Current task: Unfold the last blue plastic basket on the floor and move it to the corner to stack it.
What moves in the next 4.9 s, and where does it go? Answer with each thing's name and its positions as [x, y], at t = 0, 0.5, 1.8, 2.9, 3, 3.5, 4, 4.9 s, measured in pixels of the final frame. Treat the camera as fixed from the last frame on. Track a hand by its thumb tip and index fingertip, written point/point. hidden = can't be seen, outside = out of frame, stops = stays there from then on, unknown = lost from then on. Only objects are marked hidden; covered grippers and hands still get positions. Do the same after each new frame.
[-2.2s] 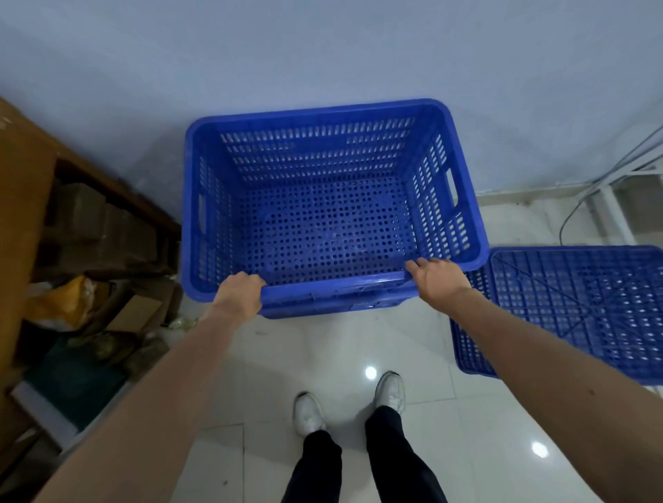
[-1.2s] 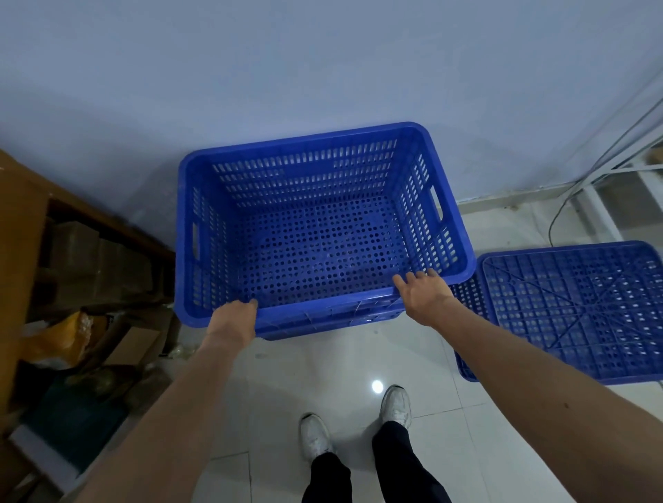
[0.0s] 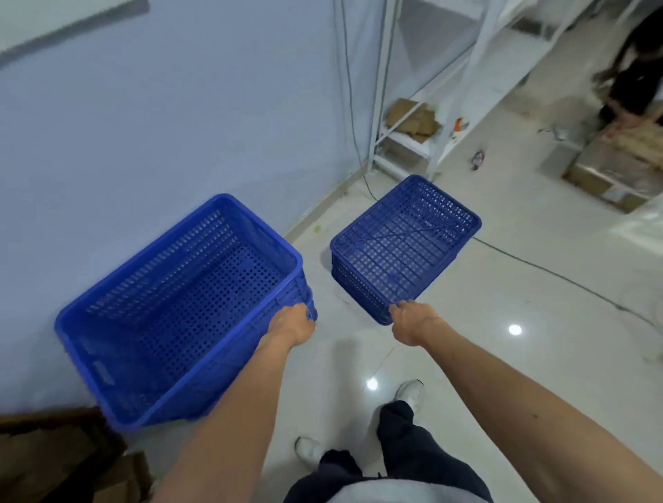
blue plastic basket: [404, 247] [404, 247] [404, 247] [442, 266] [450, 273] [471, 294] [491, 306] [488, 271]
left hand: [308, 319]/[303, 319] [396, 281]/[389, 280] [370, 224]/[366, 219] [399, 245]/[395, 243] [407, 252]/[403, 249] [433, 271]/[420, 269] [460, 287]/[438, 280] [488, 281]/[483, 281]
right hand: [399, 321]/[396, 311] [485, 315]/[483, 310] [435, 269]/[440, 273] [485, 297]/[487, 303] [496, 304]/[497, 310] [516, 329]/[518, 333] [539, 347]/[541, 354] [498, 278]/[500, 281]

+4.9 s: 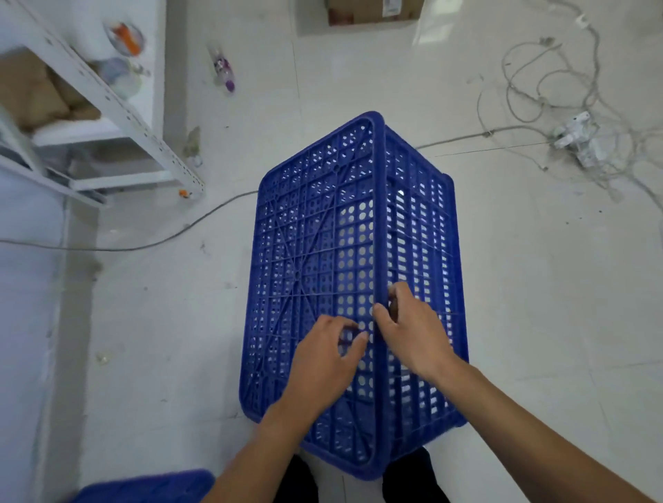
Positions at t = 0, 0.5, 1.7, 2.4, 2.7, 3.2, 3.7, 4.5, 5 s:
blue plastic basket: [352, 285] [308, 286] [316, 283] [393, 284] [359, 284] [303, 295] [280, 301] [284, 293] [285, 292]
left hand: [366, 328]/[360, 321] [247, 314]/[235, 318] [242, 340]/[249, 330] [313, 331]/[320, 325] [272, 332]/[272, 330] [268, 304]/[278, 312] [228, 321]/[218, 336] [211, 341]/[209, 352] [204, 320]/[205, 321]
right hand: [375, 301]/[384, 300] [286, 335]/[296, 298] [390, 275]/[394, 304] [485, 277]/[473, 316] [435, 291]/[445, 324] [294, 321]/[312, 337] [219, 343]/[240, 336] [362, 280]/[374, 272] [362, 277]/[378, 261]

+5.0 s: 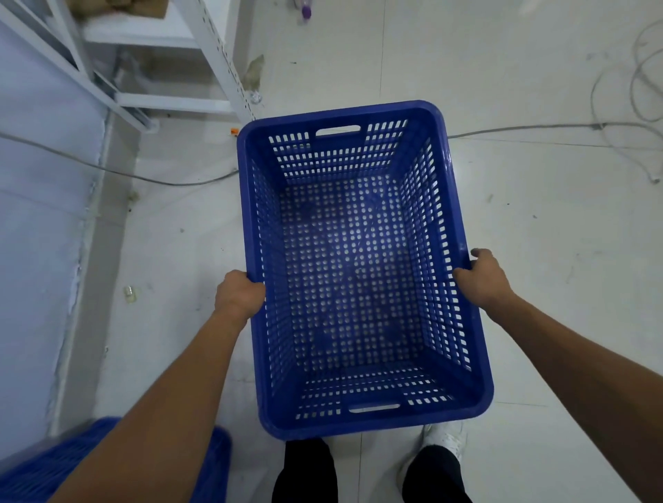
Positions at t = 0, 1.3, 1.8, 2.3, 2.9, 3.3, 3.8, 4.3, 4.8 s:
right hand: [454, 270]/[471, 254] outside unknown

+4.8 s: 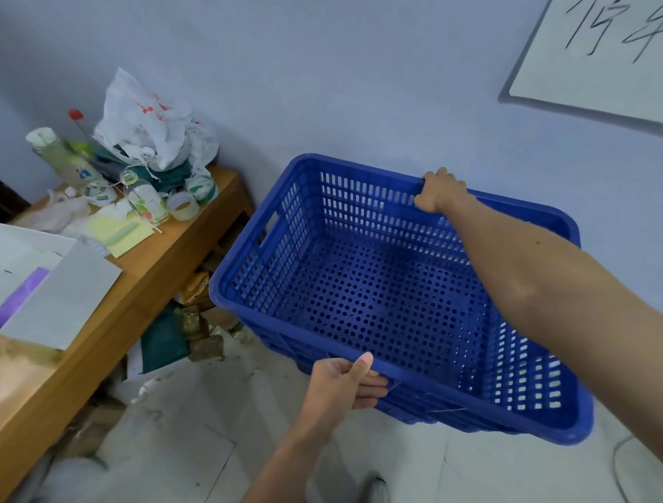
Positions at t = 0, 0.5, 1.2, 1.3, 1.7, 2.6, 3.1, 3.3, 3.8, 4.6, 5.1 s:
blue plastic basket: [399, 296] [406, 307] [386, 304] [386, 299] [386, 295] [391, 276] [390, 277] [391, 277] [386, 276] [387, 280] [391, 283]
left hand: [370, 356]/[380, 379] [381, 348]/[371, 380] [357, 370]/[318, 339] [321, 363]/[298, 336] [300, 323]/[288, 319] [311, 299]/[306, 294] [309, 303]/[303, 297] [311, 303]/[305, 296] [311, 303]/[306, 295] [307, 302]/[298, 293] [306, 305]/[303, 299]
right hand: [422, 198]/[430, 180] [403, 253]/[418, 222] [400, 378]/[421, 365] [407, 379]/[420, 361] [415, 371]/[421, 353] [417, 342]/[416, 325] [416, 345]/[414, 325] [416, 347]/[418, 329] [435, 370]/[458, 359] [482, 379]/[489, 368] [481, 384]/[491, 370]

